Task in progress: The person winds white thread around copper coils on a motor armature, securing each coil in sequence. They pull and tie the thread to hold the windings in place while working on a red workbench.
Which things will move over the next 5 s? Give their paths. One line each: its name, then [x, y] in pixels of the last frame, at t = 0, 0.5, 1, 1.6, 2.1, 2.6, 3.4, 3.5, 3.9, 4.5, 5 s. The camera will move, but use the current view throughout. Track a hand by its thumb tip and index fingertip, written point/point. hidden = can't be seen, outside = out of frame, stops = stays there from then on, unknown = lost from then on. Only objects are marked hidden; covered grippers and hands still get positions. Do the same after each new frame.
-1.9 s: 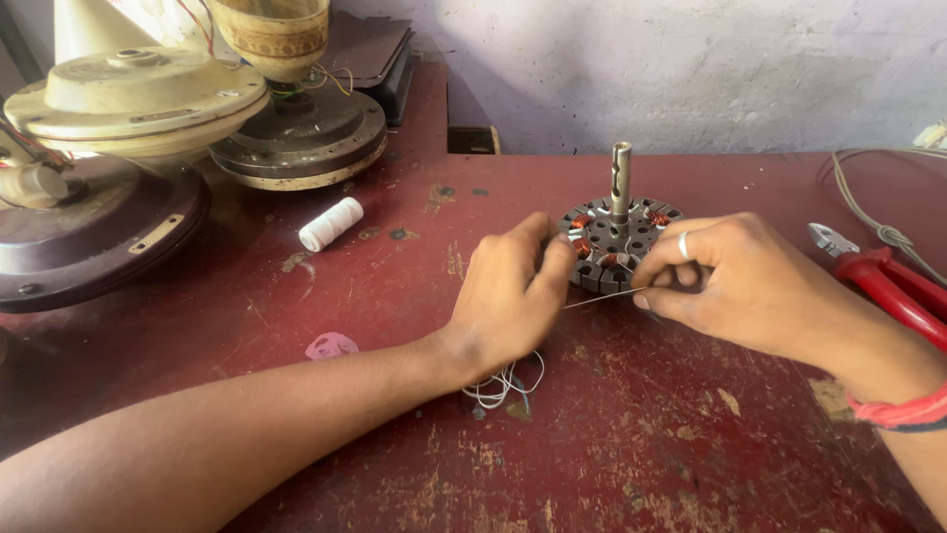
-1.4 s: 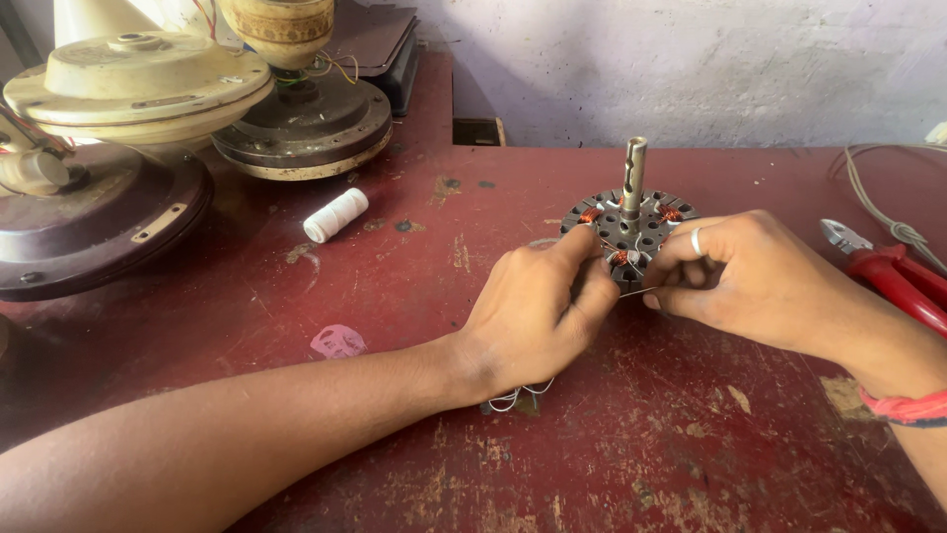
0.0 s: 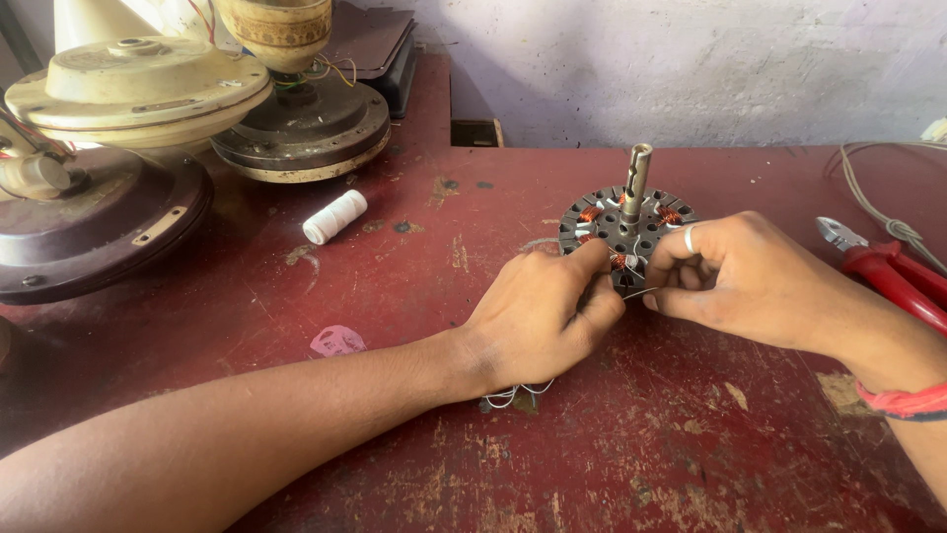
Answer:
left hand: [608, 294]/[588, 290] [608, 290]/[587, 287] [612, 287]/[591, 276] [617, 312]/[600, 292] [610, 302]/[595, 286] [611, 304]/[595, 288] [605, 284]/[586, 277] [609, 285]/[589, 278] [608, 294]/[591, 288] [602, 314]/[569, 298] [581, 281]/[583, 258]
right hand: [646, 303]/[659, 300] [645, 306]/[655, 304] [645, 312]/[654, 308] [645, 313]/[655, 311] [645, 316]/[659, 314] [647, 314]/[660, 310] [643, 273]/[660, 298] [640, 259]/[641, 278] [629, 255]/[632, 256] [662, 222]/[656, 211] [685, 189]/[690, 196]

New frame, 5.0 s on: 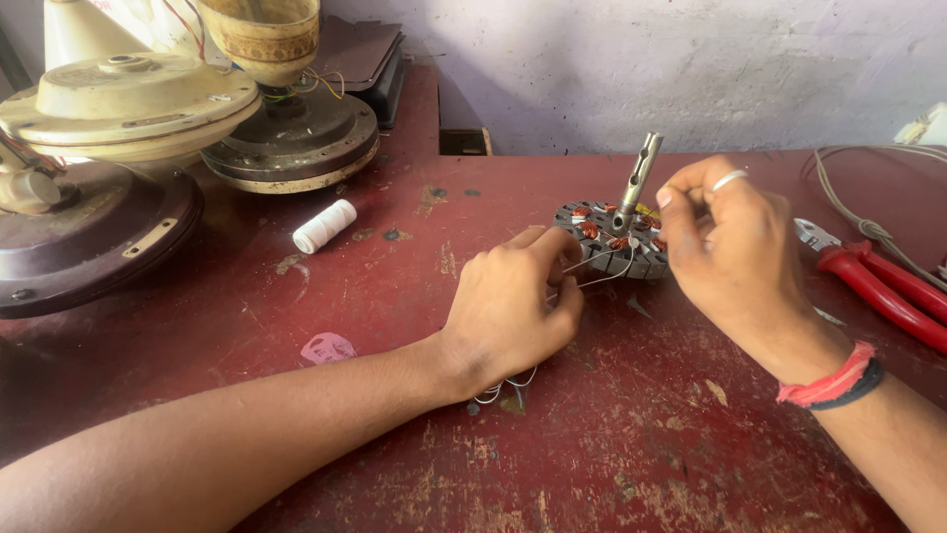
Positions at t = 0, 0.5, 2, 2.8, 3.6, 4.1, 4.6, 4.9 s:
length of white thread: [503, 385] [488, 394] [569, 272] [565, 288] [552, 291] [564, 402] [579, 388] [584, 379]
left hand: [566, 285]/[568, 262] [560, 297]/[592, 263] [548, 239]/[550, 218] [537, 240]/[541, 223] [514, 240]/[514, 214] [595, 297]/[560, 353] [582, 280]/[562, 321] [589, 372]/[621, 352]
right hand: [664, 193]/[669, 201] [605, 252]/[596, 231] [601, 284]/[581, 251] [588, 296]/[597, 243] [569, 327]/[563, 322] unknown

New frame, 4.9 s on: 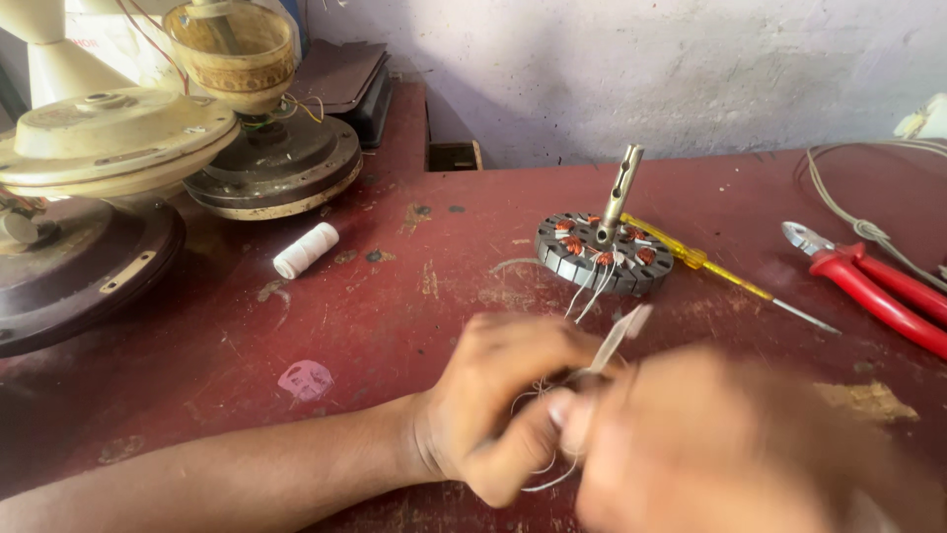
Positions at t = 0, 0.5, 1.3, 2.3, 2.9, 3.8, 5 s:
length of white thread: [555, 407] [522, 351] [510, 399] [450, 471] [460, 438] [472, 438] [432, 470]
left hand: [559, 400]/[591, 378] [469, 250]/[484, 272] [502, 245]/[479, 238] [574, 362]/[565, 356] [529, 269]/[524, 280] [579, 344]/[552, 355] [597, 359]/[574, 367]
right hand: [613, 410]/[593, 373] [531, 374]/[511, 348] outside [620, 298]/[587, 259] [535, 414]/[545, 403] outside/[490, 515] [653, 274]/[625, 248]

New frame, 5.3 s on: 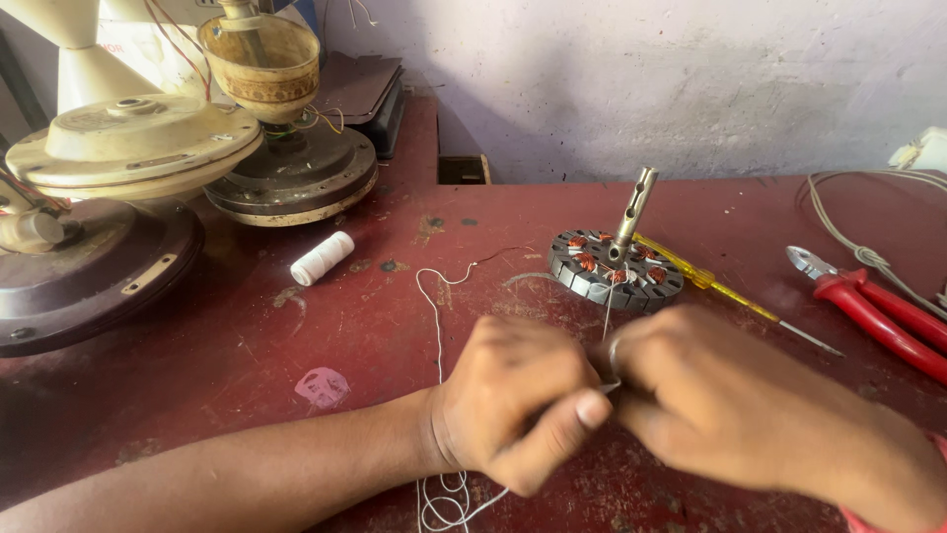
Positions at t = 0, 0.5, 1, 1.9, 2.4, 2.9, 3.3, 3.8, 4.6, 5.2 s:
length of white thread: [447, 489] [450, 467] [459, 424] [452, 451] [436, 429] [434, 436] [440, 433] [445, 425] stops
left hand: [590, 398]/[557, 403] [597, 349]/[587, 342] [583, 267]/[612, 253] [552, 307]/[585, 305] [566, 301]/[602, 262] [579, 326]/[595, 291] [592, 312]/[596, 296] [602, 309]/[600, 297] [600, 312]/[603, 297] [601, 309]/[593, 297]
right hand: [614, 401]/[632, 404] [546, 492]/[569, 484] [635, 293]/[611, 259] [602, 308]/[584, 292] [635, 231]/[627, 250] [552, 334]/[558, 339] [566, 412]/[587, 372] [600, 398]/[636, 422] [577, 396]/[604, 413] [561, 368]/[572, 381]

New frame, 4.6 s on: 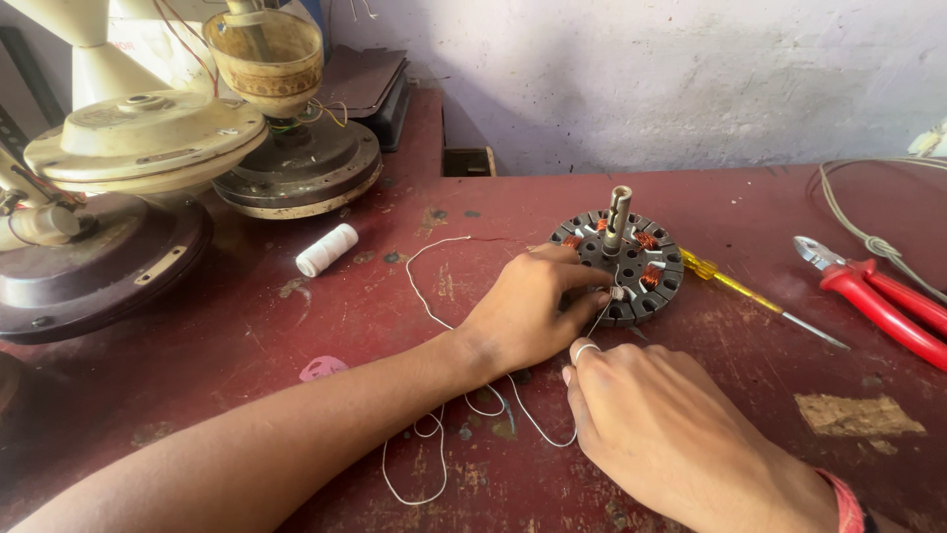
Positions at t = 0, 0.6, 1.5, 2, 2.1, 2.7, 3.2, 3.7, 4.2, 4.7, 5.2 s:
left hand: [600, 303]/[605, 288] [602, 300]/[594, 288] [567, 288]/[569, 281] [562, 298]/[571, 288] [562, 301]/[573, 291] [559, 287]/[577, 287] [558, 291]/[581, 289] [561, 287]/[580, 290] [559, 293]/[578, 294] [561, 297]/[580, 300] [560, 303]/[575, 303]
right hand: [577, 385]/[604, 403] [559, 358]/[571, 371] [613, 297]/[613, 278] [605, 290]/[609, 279] [604, 293]/[606, 281] [605, 285]/[613, 289] [604, 294]/[612, 289] [600, 294]/[613, 293] [611, 289]/[614, 287] stops

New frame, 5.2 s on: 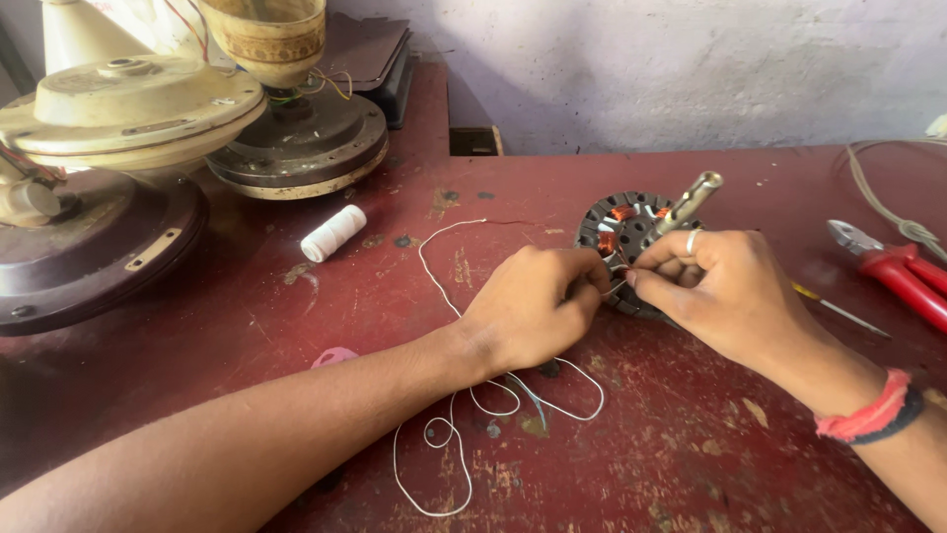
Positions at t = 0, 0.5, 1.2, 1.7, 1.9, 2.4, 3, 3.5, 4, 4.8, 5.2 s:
motor armature with copper coils and shaft: [636, 243] [642, 237] [669, 246] [669, 240] [661, 239] [662, 248] [680, 245] [699, 239] stops
length of white thread: [468, 406] [463, 405] [464, 403] [463, 405] [463, 407] [461, 408] [456, 375] [455, 373] [453, 414] [447, 419] [456, 386]
left hand: [586, 290]/[600, 290] [582, 289]/[604, 291] [581, 287]/[598, 283] [582, 295]/[605, 293] [579, 294]/[602, 292] [573, 298]/[591, 286] [484, 223]/[480, 184] [473, 224]/[466, 223] [537, 224]/[529, 216] [552, 224]/[554, 229] [545, 217]/[548, 228]
right hand: [635, 278]/[641, 274] [625, 280]/[641, 281] [635, 270]/[635, 284] [631, 277]/[638, 278] [624, 281]/[634, 280] [635, 269]/[636, 273] [662, 241]/[648, 242] [629, 270]/[620, 263] [614, 269]/[606, 238] [750, 170]/[748, 172] [694, 211]/[687, 205]

